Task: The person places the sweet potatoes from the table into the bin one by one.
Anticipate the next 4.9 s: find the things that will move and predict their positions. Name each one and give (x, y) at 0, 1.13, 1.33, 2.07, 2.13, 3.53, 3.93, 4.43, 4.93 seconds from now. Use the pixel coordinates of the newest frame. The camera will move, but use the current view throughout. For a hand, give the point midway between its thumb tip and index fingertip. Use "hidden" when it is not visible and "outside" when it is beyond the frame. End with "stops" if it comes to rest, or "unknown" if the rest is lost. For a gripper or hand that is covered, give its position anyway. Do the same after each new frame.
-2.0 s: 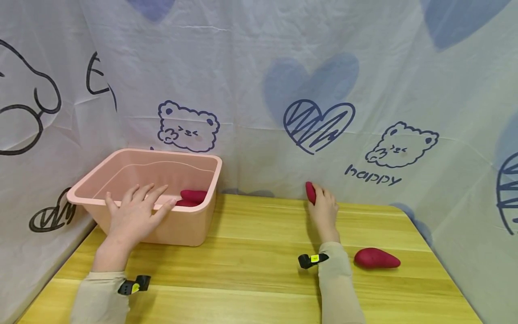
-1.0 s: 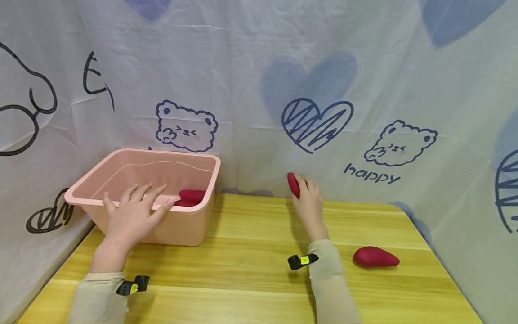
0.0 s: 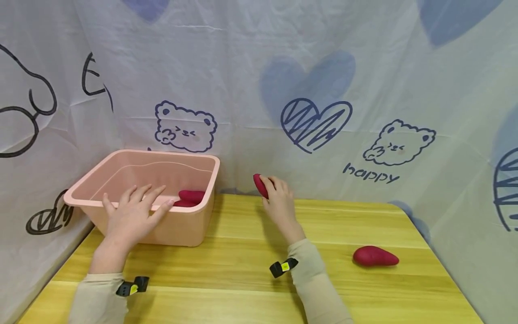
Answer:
slender red sweet potato: (261, 186) (237, 176) (233, 174) (213, 167) (210, 166) (177, 168) (176, 170) (184, 179) hidden
right hand: (260, 185) (237, 176) (233, 174) (214, 168) (211, 167) (180, 168) stops

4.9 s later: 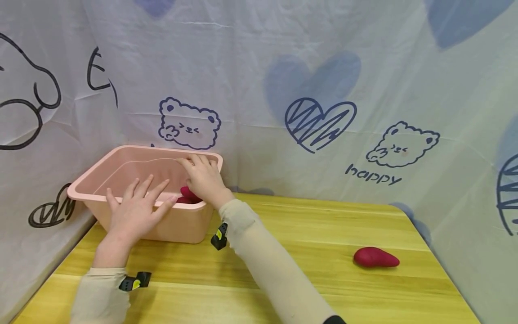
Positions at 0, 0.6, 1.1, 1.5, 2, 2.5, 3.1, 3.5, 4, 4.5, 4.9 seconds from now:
right hand: (184, 168) (186, 168) (186, 165) (190, 165) (197, 170) (206, 176) (221, 186) (234, 194) (250, 209) (266, 218) (278, 225)

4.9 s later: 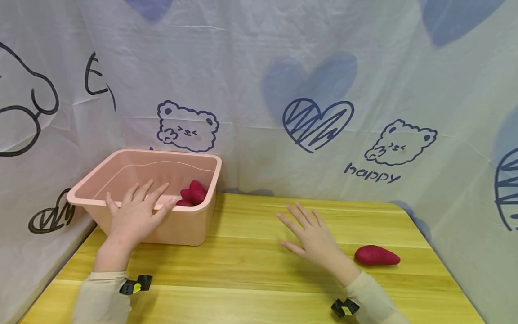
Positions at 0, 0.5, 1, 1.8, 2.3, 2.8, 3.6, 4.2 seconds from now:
plump red sweet potato: (376, 256) (376, 256) (376, 256) (376, 256) (376, 256) (376, 252) (373, 248) (369, 241)
right hand: (277, 225) (298, 228) (314, 228) (334, 230) (342, 236) (347, 246) (353, 246) (347, 236)

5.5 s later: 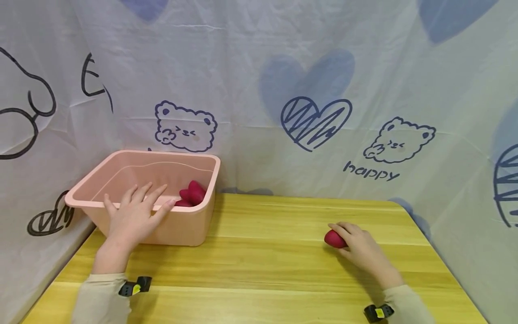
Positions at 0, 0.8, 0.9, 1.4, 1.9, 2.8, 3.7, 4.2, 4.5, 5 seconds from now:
plump red sweet potato: (340, 240) (319, 234) (315, 232) (304, 226) (297, 221) (276, 213) (260, 198) (252, 192) (247, 189) (236, 184)
right hand: (327, 233) (309, 225) (306, 224) (295, 219) (287, 216) (268, 207) (253, 195) (245, 189) (241, 186) (230, 181)

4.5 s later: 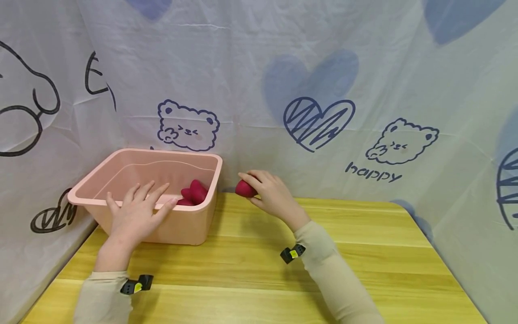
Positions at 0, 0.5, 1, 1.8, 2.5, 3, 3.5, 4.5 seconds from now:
plump red sweet potato: (250, 189) (239, 184) (228, 180) (213, 173) (196, 174) (190, 173) (186, 176) (186, 175)
right hand: (243, 185) (232, 181) (222, 177) (206, 173) (193, 173) (187, 172) (181, 175) (182, 175)

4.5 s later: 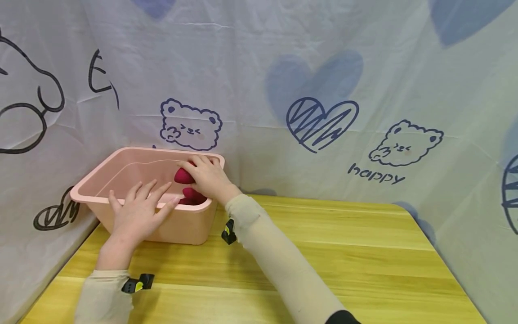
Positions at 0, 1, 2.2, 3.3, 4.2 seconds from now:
plump red sweet potato: (188, 175) (160, 195) stops
right hand: (184, 174) (187, 172) (194, 165) (219, 175) (256, 185)

